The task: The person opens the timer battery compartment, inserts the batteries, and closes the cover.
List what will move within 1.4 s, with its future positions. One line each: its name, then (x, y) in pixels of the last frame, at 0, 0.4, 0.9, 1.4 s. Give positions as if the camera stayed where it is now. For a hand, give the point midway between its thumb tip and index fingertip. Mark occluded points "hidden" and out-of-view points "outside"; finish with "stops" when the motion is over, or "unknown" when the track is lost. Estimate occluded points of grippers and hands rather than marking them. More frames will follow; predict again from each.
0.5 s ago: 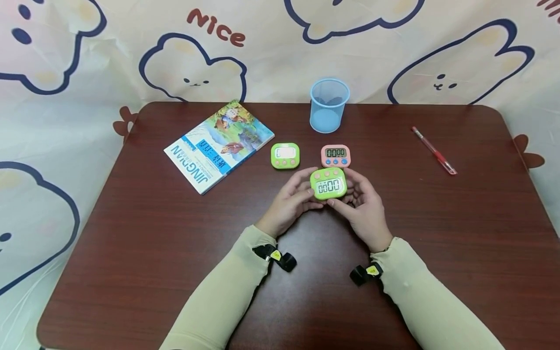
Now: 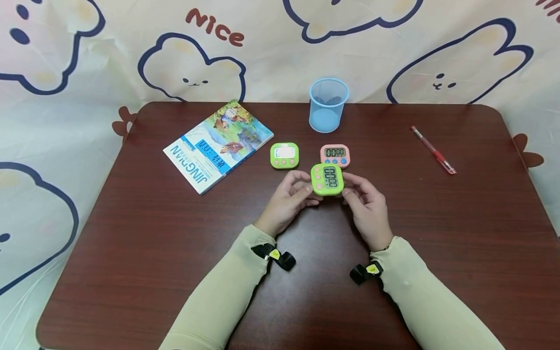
green digital timer: (327, 180) (326, 187) (349, 185) (385, 169)
left hand: (306, 181) (315, 184) (334, 188) (368, 174)
right hand: (337, 181) (324, 189) (351, 187) (389, 171)

